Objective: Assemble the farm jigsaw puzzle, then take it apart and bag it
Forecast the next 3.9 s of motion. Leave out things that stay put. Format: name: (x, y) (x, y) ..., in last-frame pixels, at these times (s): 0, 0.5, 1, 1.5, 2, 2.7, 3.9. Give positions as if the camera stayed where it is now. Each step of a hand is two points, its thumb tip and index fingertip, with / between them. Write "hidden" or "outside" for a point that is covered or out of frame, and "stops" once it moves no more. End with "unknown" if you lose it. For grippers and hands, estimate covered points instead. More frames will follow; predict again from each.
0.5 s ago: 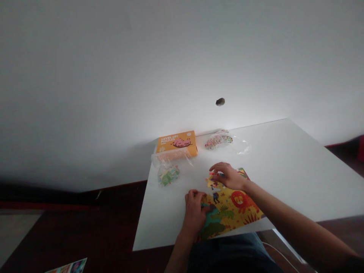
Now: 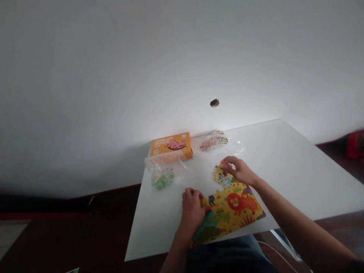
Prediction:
colorful animal jigsaw puzzle: (226, 212) (222, 215) (221, 218) (221, 217) (219, 218) (216, 214) (208, 220)
stack of yellow and blue puzzle pieces: (222, 174) (218, 178) (237, 178) (237, 176) (224, 180) (225, 178) (235, 192)
bunch of yellow and dark puzzle pieces: (206, 202) (207, 196) (199, 194) (216, 197) (213, 195) (238, 227) (231, 215)
left hand: (206, 207)/(202, 198) (205, 199)/(212, 195) (200, 194)/(204, 194) (213, 201)/(212, 190) (211, 197)/(212, 192) (238, 228)/(240, 219) (229, 218)/(231, 207)
right hand: (223, 169)/(224, 170) (223, 187)/(220, 175) (239, 181)/(238, 178) (237, 179)/(238, 177) (227, 187)/(224, 177) (224, 178)/(225, 178) (237, 199)/(240, 187)

